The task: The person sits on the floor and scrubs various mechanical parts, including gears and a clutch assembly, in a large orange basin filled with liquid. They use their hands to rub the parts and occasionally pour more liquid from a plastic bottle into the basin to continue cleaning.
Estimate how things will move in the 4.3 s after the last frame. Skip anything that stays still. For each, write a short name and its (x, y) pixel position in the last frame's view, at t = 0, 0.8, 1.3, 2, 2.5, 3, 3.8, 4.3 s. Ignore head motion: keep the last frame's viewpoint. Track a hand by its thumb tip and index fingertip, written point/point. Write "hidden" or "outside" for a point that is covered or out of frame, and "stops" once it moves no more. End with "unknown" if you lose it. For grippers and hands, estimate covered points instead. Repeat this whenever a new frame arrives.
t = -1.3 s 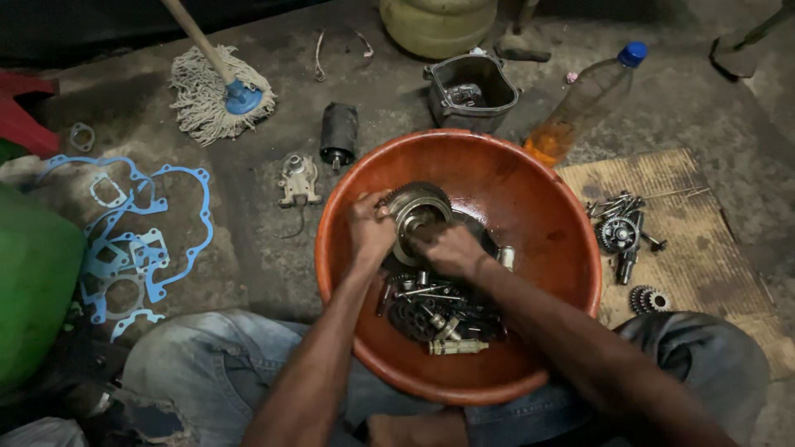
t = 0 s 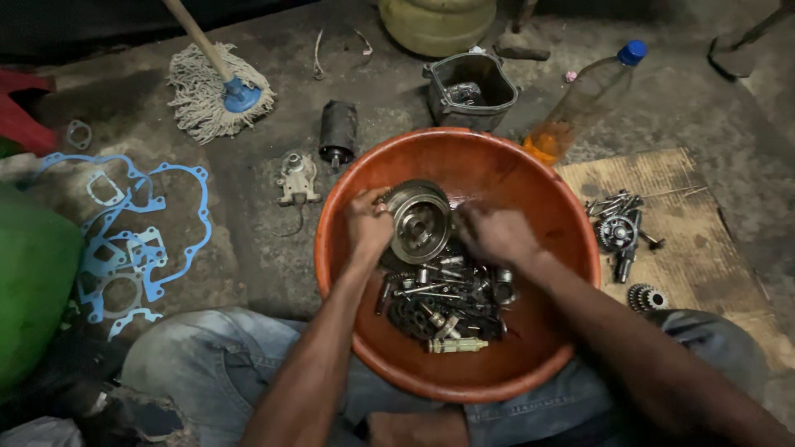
dark scrubbing rag: (465, 227) (416, 224) (447, 240) (423, 230) (417, 225) (485, 220) (487, 220) (435, 225)
right hand: (458, 229)/(460, 216) (425, 245)/(403, 229) (443, 242)/(441, 229) (425, 257)/(403, 243) (413, 251)/(407, 238) (482, 234)/(477, 222) (496, 231)/(491, 220) (428, 231)/(430, 221)

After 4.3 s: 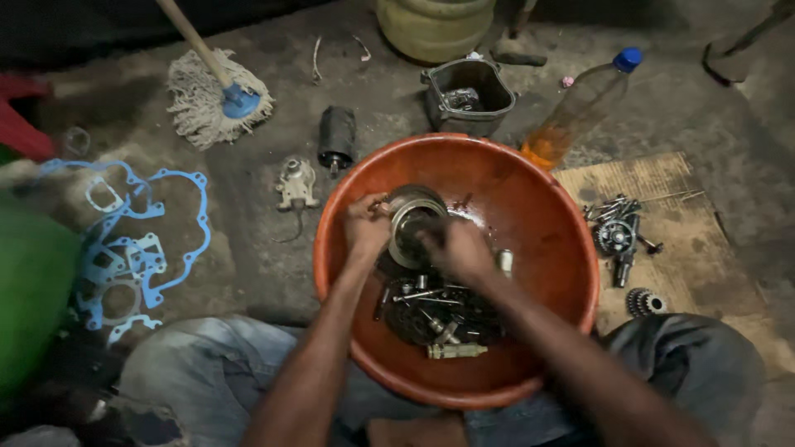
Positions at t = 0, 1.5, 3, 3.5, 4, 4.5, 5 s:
round metal flywheel drum: (416, 223) (425, 229) (441, 251) (422, 246) (415, 248) (417, 248) (420, 238)
dark scrubbing rag: (429, 231) (433, 271) (512, 240) (477, 244) (473, 223) (449, 216) (397, 248)
left hand: (385, 205)/(385, 197) (398, 219)/(401, 203) (439, 231)/(448, 230) (388, 209)/(388, 197) (362, 195)/(377, 192) stops
right hand: (422, 237)/(424, 227) (426, 254)/(419, 260) (519, 242)/(519, 233) (479, 259)/(477, 240) (472, 235)/(473, 216) (439, 213)/(457, 221) (400, 252)/(411, 250)

